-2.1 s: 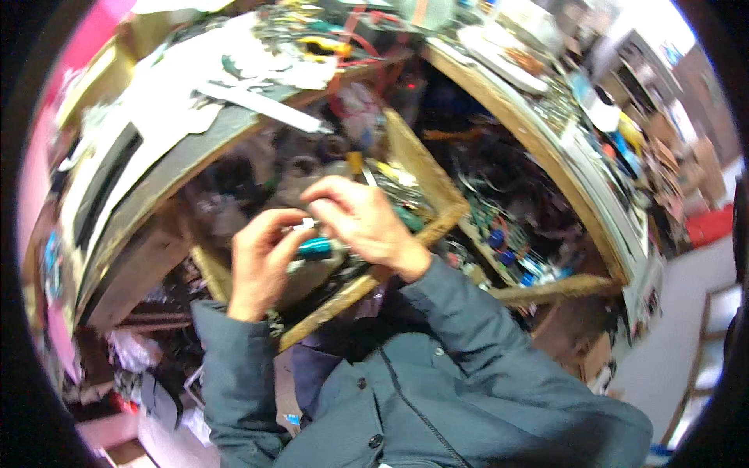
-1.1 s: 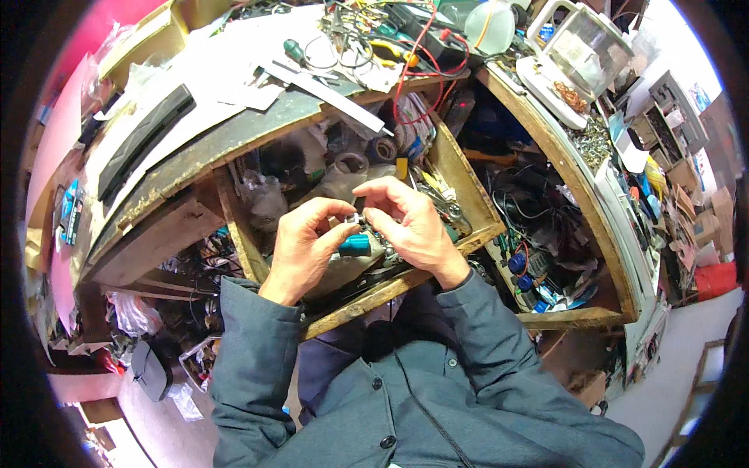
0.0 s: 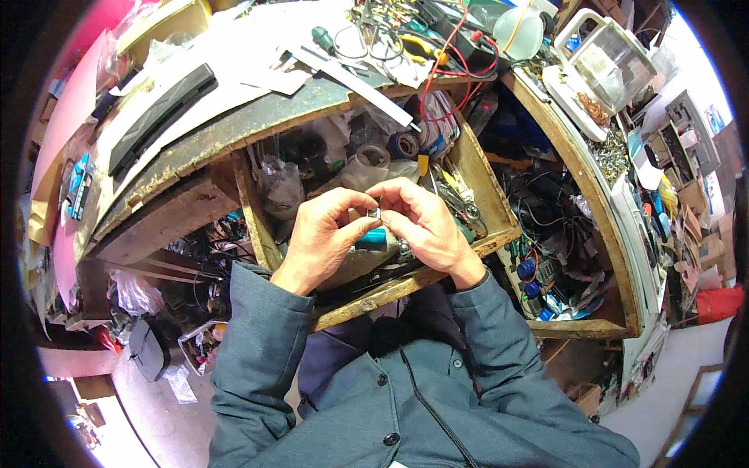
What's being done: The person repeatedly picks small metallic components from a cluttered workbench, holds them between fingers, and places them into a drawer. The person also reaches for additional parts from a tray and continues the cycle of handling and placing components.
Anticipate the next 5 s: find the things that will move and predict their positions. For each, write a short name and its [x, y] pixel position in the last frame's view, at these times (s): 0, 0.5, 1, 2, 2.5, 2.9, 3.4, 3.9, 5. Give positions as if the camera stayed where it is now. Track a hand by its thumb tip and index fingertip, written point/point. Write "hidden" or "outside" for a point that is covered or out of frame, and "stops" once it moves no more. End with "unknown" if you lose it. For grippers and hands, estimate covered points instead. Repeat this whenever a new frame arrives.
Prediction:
small silver metal fitting: [373, 213] [373, 214] [385, 198] [372, 209] [365, 215] [388, 234] [419, 259] hidden hidden
left hand: [374, 223]/[372, 207] [375, 224]/[372, 208] [346, 188]/[363, 196] [360, 213]/[361, 217] [354, 208]/[361, 212] [362, 223]/[369, 223] [430, 265]/[438, 242] [432, 269]/[454, 232] [438, 272]/[452, 243]
right hand: [386, 208]/[375, 194] [382, 213]/[372, 196] [394, 200]/[385, 189] [375, 210]/[375, 209] [373, 225]/[368, 207] [361, 243]/[363, 219] [427, 269]/[432, 256] [523, 250]/[523, 252] [526, 249]/[525, 247]

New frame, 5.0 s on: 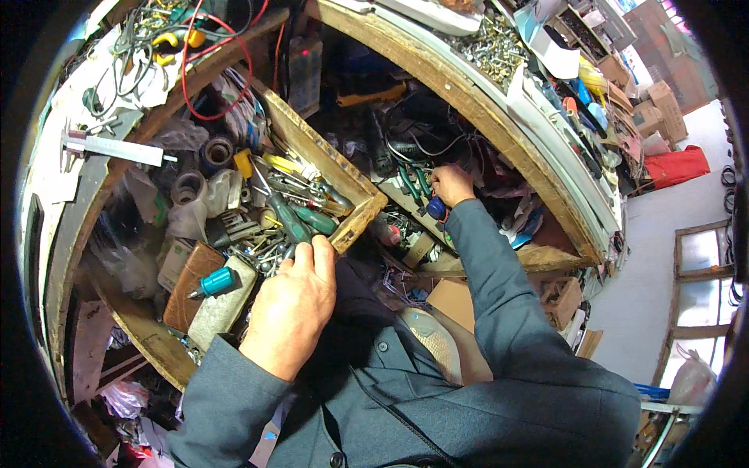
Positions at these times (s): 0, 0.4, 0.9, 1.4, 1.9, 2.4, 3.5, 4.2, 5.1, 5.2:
yellow tape measure: [591, 78] [591, 78] [591, 78] [591, 78] [591, 78] [591, 78] [584, 103] [565, 99] stops
left hand: [313, 280]/[313, 241] [307, 273]/[309, 246] [301, 274]/[292, 259] [553, 210]/[580, 190] [584, 218]/[594, 181] [595, 220]/[602, 184] [592, 216]/[594, 180] stops
right hand: [434, 181]/[432, 179] [430, 203]/[429, 200] [596, 226]/[601, 219] [562, 262]/[568, 247] [570, 268]/[571, 251] [612, 88]/[611, 83] [596, 114]/[592, 81] [598, 81]/[595, 79] [581, 71]/[578, 66] [577, 75]/[573, 69]

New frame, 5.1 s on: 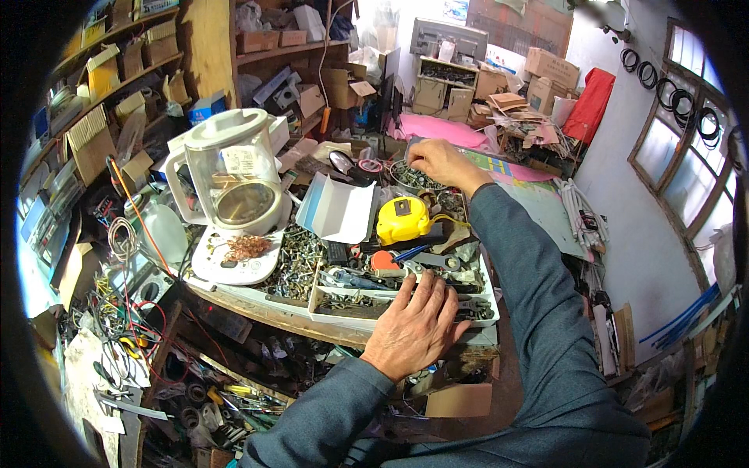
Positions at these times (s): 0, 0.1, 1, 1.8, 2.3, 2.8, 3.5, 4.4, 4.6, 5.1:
right hand: [415, 166]/[411, 162] [413, 173]/[408, 170] [430, 137]/[429, 141] [406, 152]/[409, 153] [401, 163]/[405, 160] [409, 158]/[413, 155] [416, 162]/[416, 159] [417, 159]/[416, 162] [417, 160]/[414, 163] [422, 138]/[421, 143]

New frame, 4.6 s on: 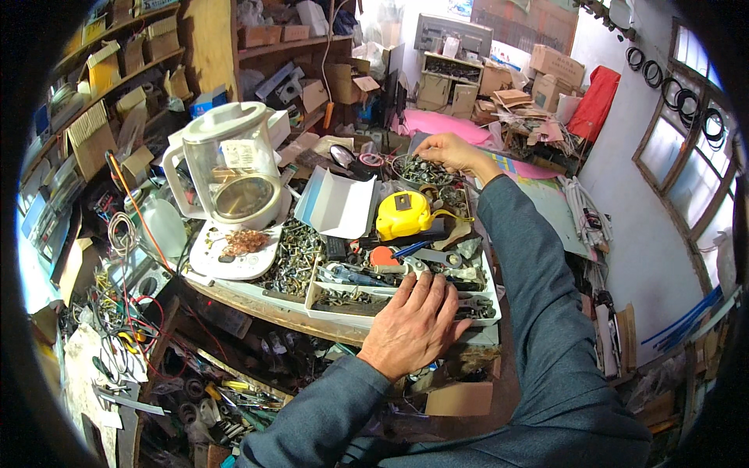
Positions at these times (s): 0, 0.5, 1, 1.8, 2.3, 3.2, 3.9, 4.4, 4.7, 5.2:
right hand: [419, 155]/[416, 158] [424, 133]/[423, 138] [416, 156]/[417, 154] [417, 156]/[422, 157] [430, 139]/[435, 146] [411, 155]/[423, 155] [424, 159]/[436, 155] [428, 164]/[439, 163] [426, 163]/[440, 164] [436, 159]/[449, 162]

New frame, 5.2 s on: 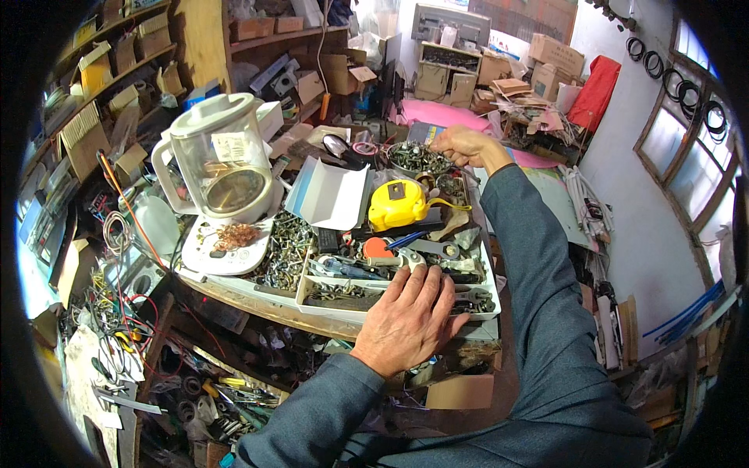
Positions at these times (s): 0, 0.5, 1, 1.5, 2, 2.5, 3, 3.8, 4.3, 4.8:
small metal screw: hidden hidden [430, 144] [446, 130] hidden hidden hidden [204, 434] [205, 449] [206, 440]
left hand: [464, 316]/[446, 279] [458, 315]/[445, 280] [465, 317]/[445, 278] [461, 314]/[448, 277] [412, 358]/[416, 315] [208, 446]/[223, 429] [189, 446]/[189, 437] [200, 448]/[197, 426] [207, 446]/[202, 424] [210, 444]/[207, 428]
right hand: [431, 148]/[444, 150] [444, 162]/[438, 153] [434, 149]/[433, 148] [447, 132]/[452, 144] [271, 382]/[288, 364] outside/[219, 462] [178, 451]/[183, 447] [207, 433]/[199, 427] [213, 448]/[204, 445] [211, 442]/[206, 437]

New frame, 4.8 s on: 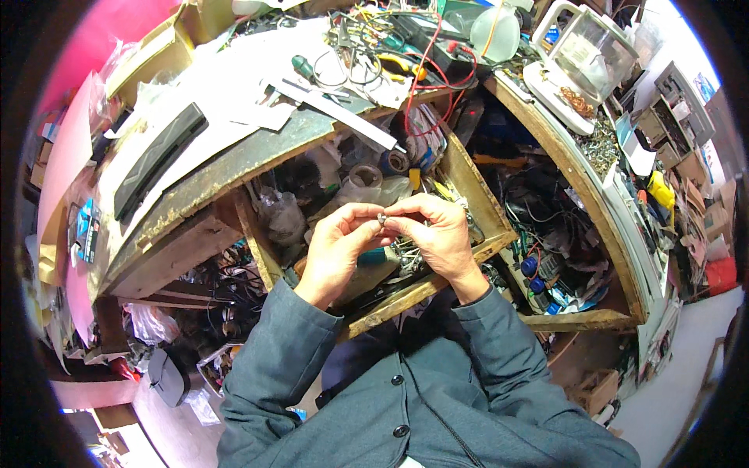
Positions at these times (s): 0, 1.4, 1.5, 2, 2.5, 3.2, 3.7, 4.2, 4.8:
small silver metal fitting: [382, 219] [368, 229] [368, 228] [367, 229] [374, 221] [369, 228] stops
small metal screw: [385, 215] [372, 227] [372, 226] hidden hidden hidden hidden hidden hidden
left hand: [379, 222]/[384, 207] [360, 209]/[361, 208] [362, 212]/[362, 209] [359, 211]/[357, 209] [368, 218]/[376, 211] [363, 229]/[370, 225] [360, 226]/[365, 221] [366, 231]/[370, 227] [365, 227]/[370, 228]
right hand: [390, 221]/[389, 213] [382, 232]/[380, 223] [383, 233]/[382, 223] [379, 233]/[372, 219] [385, 225]/[389, 222] [381, 223]/[382, 219] [380, 226]/[381, 219] [375, 214]/[387, 228] [376, 221]/[377, 213]

